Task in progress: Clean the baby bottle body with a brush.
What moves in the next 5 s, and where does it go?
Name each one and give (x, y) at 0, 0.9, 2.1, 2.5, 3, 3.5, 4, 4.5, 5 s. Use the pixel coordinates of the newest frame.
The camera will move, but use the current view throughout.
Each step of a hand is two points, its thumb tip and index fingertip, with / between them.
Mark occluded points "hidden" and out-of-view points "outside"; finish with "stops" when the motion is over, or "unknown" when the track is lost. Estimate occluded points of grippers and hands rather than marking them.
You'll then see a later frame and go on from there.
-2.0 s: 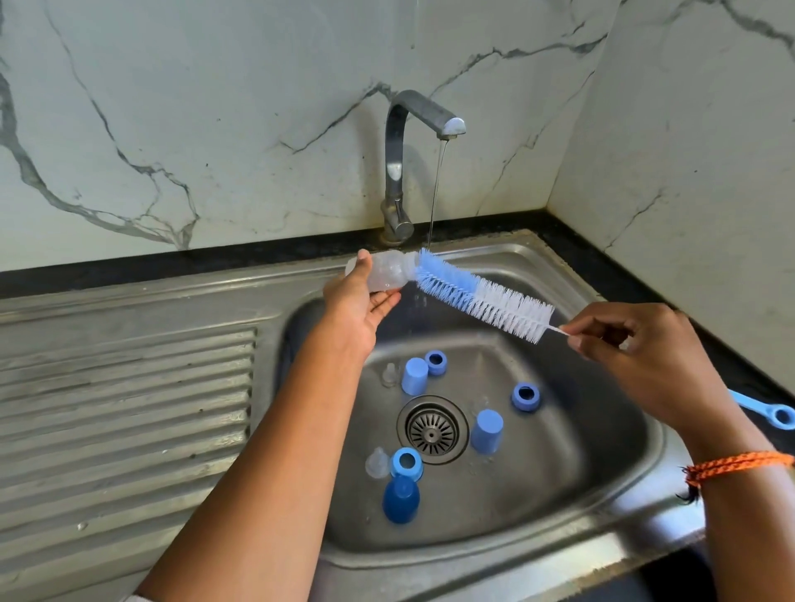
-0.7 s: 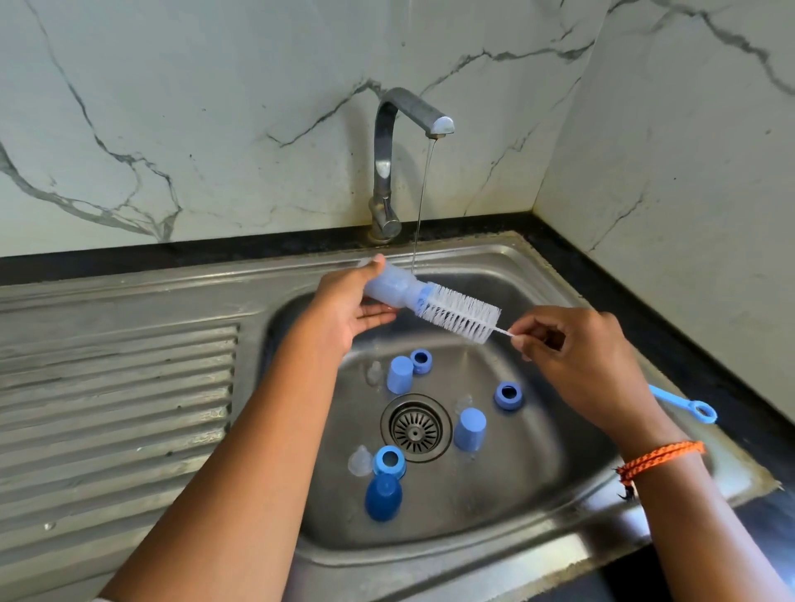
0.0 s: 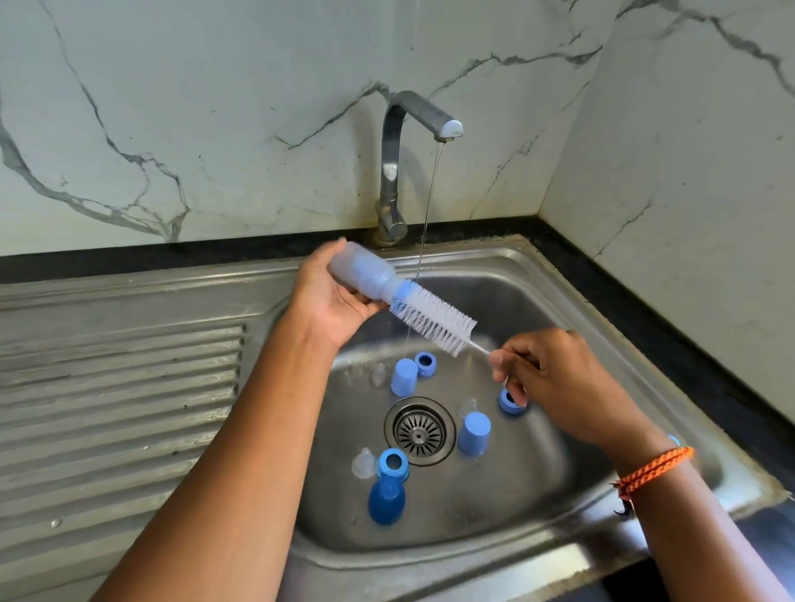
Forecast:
clear plastic baby bottle: (366, 272) (367, 271) (369, 267) (370, 255) (373, 269) (361, 277) (368, 256) (356, 260) (366, 269)
blue and white bottle brush: (447, 326) (454, 316) (455, 313) (456, 302) (448, 313) (446, 317) (452, 310) (444, 315) (455, 316)
left hand: (354, 244)/(363, 256) (353, 256)/(360, 262) (362, 236)/(365, 258) (352, 241)/(359, 245) (343, 235)/(351, 253) (363, 237)/(346, 256) (350, 244)/(355, 240) (343, 230)/(353, 243) (348, 241)/(355, 227)
right hand: (494, 351)/(508, 384) (529, 343)/(518, 352) (513, 343)/(511, 354) (505, 336)/(521, 346) (494, 342)/(508, 350) (500, 345)/(515, 350) (521, 344)/(506, 361) (506, 346)/(502, 368) (513, 339)/(506, 357)

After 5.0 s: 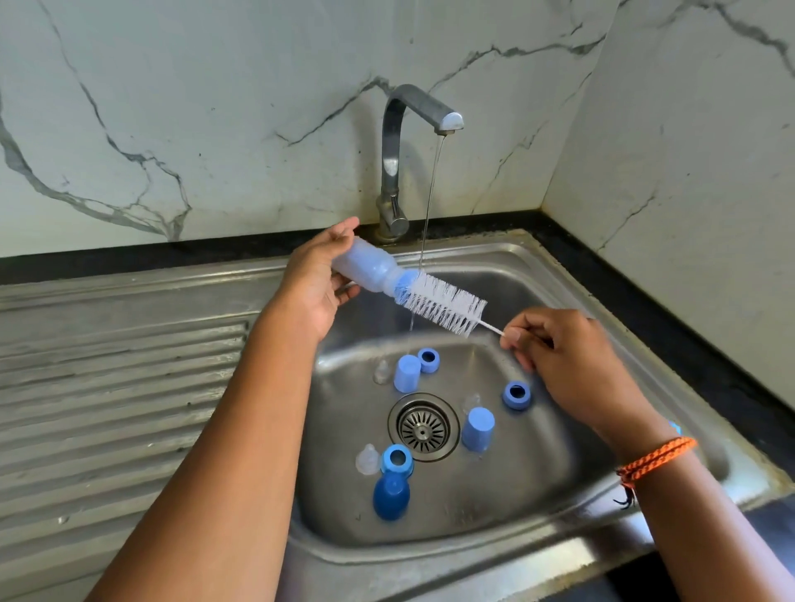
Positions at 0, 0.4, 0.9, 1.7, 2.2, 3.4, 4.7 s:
clear plastic baby bottle: (368, 264) (382, 266) (379, 270) (365, 264) (378, 251) (405, 251) (387, 232)
blue and white bottle brush: (458, 310) (451, 304) (459, 303) (464, 303) (503, 281) (524, 269) (495, 289)
left hand: (350, 237)/(356, 223) (379, 240)/(377, 232) (377, 238)/(370, 253) (360, 234)/(356, 250) (364, 235)/(356, 253) (420, 275)/(401, 233) (408, 244)/(384, 191)
right hand: (516, 334)/(510, 351) (499, 329)/(501, 339) (513, 325)/(514, 329) (519, 327)/(518, 331) (555, 311)/(551, 319) (573, 307)/(566, 313) (544, 321)/(541, 327)

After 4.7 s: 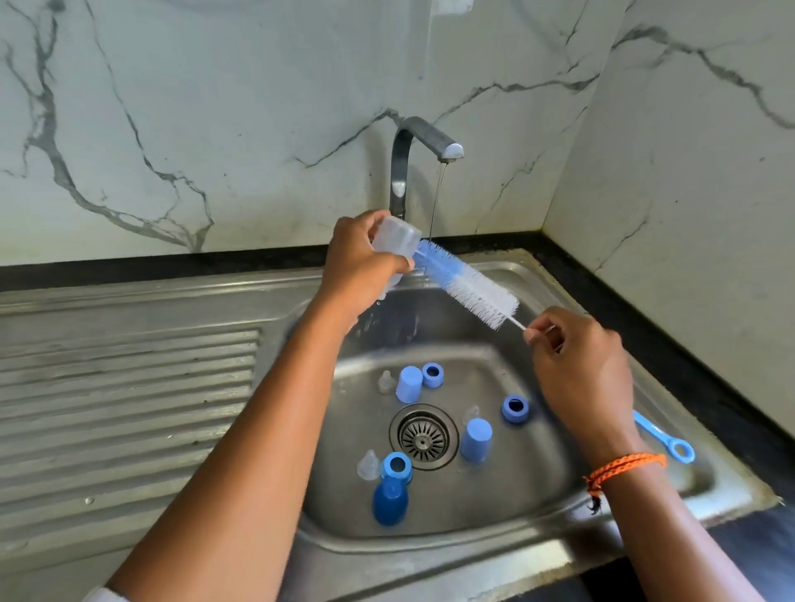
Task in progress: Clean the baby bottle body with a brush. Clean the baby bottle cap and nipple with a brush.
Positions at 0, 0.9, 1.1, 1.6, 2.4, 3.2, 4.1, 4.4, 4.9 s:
clear plastic baby bottle: (393, 248) outside outside outside outside hidden hidden hidden hidden
blue and white bottle brush: (492, 303) (221, 334) (179, 335) (174, 342) (256, 310) (463, 308) (501, 294) (486, 301) (466, 304)
bright blue bottle collar ring: (396, 467) (396, 467) (396, 467) (396, 467) (396, 467) (393, 467) (392, 261) (396, 257) (389, 267)
left hand: (412, 260)/(390, 211) outside outside outside outside (416, 475)/(396, 448) (387, 262)/(392, 261) (392, 266)/(397, 261) (388, 273)/(391, 265)
right hand: (536, 334)/(534, 340) (285, 349)/(286, 358) (247, 352)/(241, 361) (239, 358)/(235, 370) (315, 333)/(311, 346) (507, 329)/(499, 338) (531, 317)/(517, 319) (519, 323)/(506, 318) (499, 328)/(486, 319)

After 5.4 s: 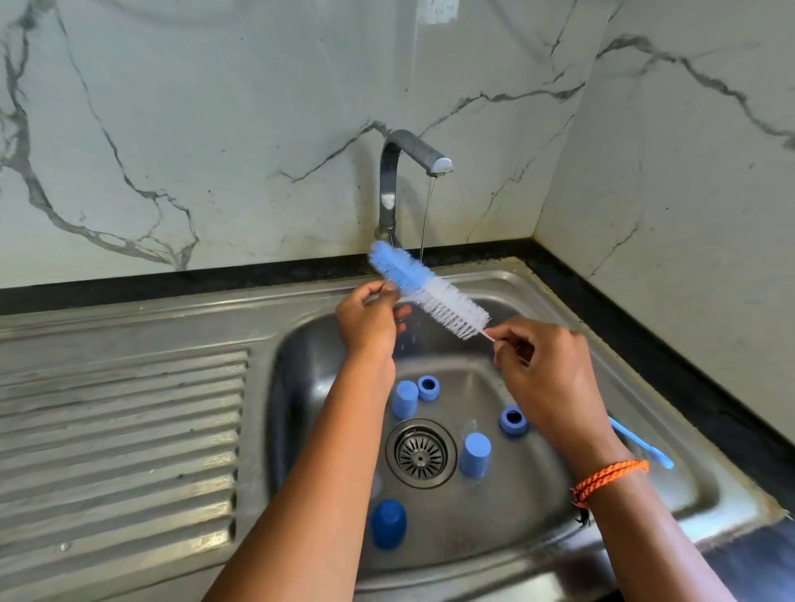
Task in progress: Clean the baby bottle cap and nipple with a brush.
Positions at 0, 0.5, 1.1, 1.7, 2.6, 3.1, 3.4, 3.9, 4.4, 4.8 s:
blue and white bottle brush: (463, 317) (474, 317) (469, 316) (467, 318) (470, 315) (478, 323) (481, 320) (475, 318) (472, 323) (472, 328)
bright blue bottle collar ring: (389, 287) (400, 283) (397, 284) (404, 289) (399, 286) (409, 287) (408, 288) (408, 296) (395, 297) (387, 287)
right hand: (507, 344)/(487, 338) (505, 336)/(509, 343) (499, 334)/(498, 344) (494, 336)/(493, 348) (498, 336)/(494, 348) (504, 340)/(500, 352) (507, 338)/(502, 352) (502, 337)/(499, 349) (502, 340)/(492, 350) (512, 348)/(490, 341)

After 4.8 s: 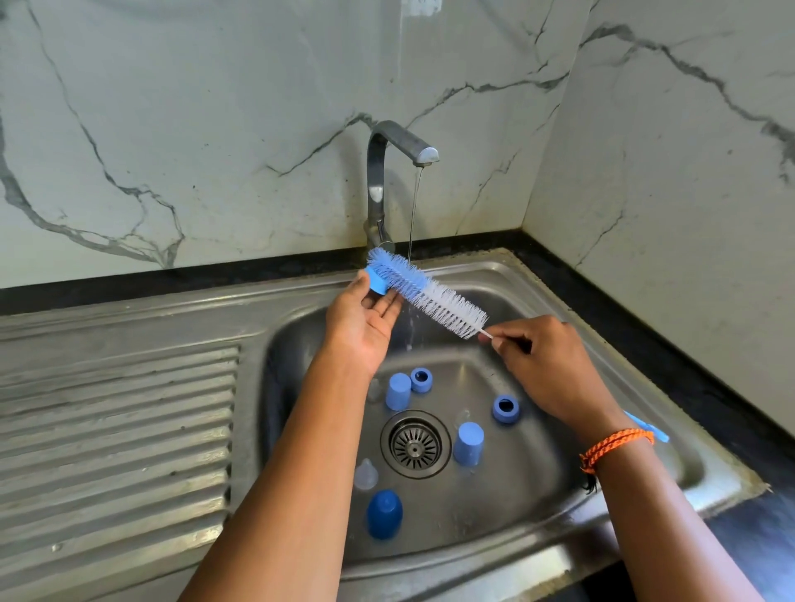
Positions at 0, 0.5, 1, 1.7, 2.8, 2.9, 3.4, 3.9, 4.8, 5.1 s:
blue and white bottle brush: (462, 318) (456, 315) (464, 308) (455, 325) (459, 319) (456, 321) (464, 305) (451, 335) (486, 312) (495, 327)
bright blue bottle collar ring: (376, 279) (396, 288) (415, 290) (367, 282) (388, 280) (374, 277) (371, 285) (357, 281) (385, 293) (388, 295)
left hand: (372, 277)/(379, 275) (390, 281)/(398, 281) (408, 282)/(415, 286) (364, 276)/(372, 280) (385, 273)/(393, 275) (372, 272)/(380, 273) (371, 273)/(378, 277) (348, 278)/(365, 279) (383, 283)/(393, 297) (387, 285)/(395, 298)
right hand: (503, 337)/(481, 330) (495, 336)/(474, 321) (497, 334)/(478, 324) (493, 344)/(474, 338) (497, 342)/(477, 344) (494, 344)/(474, 345) (499, 331)/(480, 332) (497, 351)/(471, 350) (533, 322)/(523, 317) (541, 334)/(530, 332)

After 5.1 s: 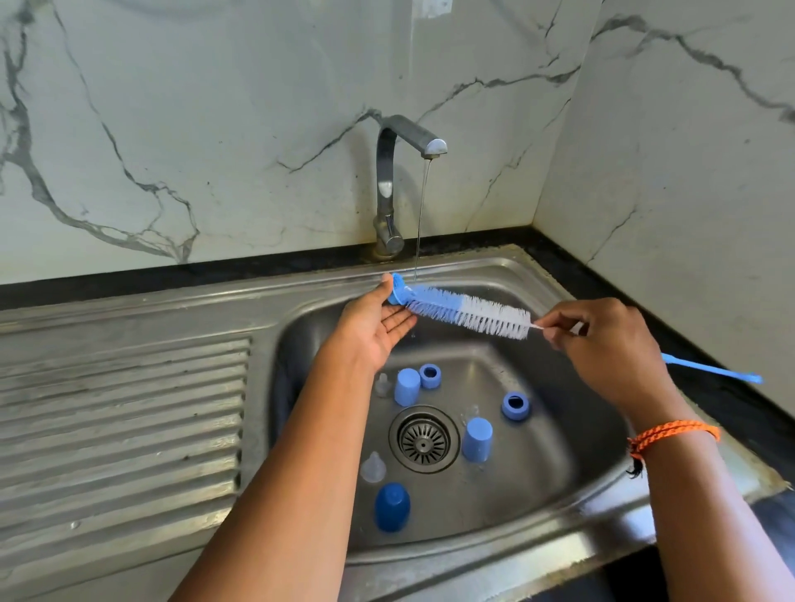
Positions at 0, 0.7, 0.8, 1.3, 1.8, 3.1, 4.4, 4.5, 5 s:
blue and white bottle brush: (503, 320) (510, 306) (509, 316) (509, 309) (504, 307) (478, 319) (479, 305) (482, 301) (482, 310)
bright blue bottle collar ring: (396, 289) (401, 290) (395, 289) (399, 291) (394, 298) (390, 282) (383, 280) stops
left hand: (395, 279)/(404, 292) (399, 281)/(405, 293) (393, 277)/(398, 288) (397, 280)/(401, 293) (397, 284)/(400, 300) (389, 273)/(395, 282) (379, 267)/(385, 277) stops
right hand: (550, 328)/(539, 325) (561, 317)/(546, 311) (560, 323)/(545, 319) (564, 319)/(547, 310) (559, 317)/(543, 308) (521, 329)/(505, 325) (523, 317)/(512, 309) (527, 313)/(520, 303) (521, 324)/(515, 335)

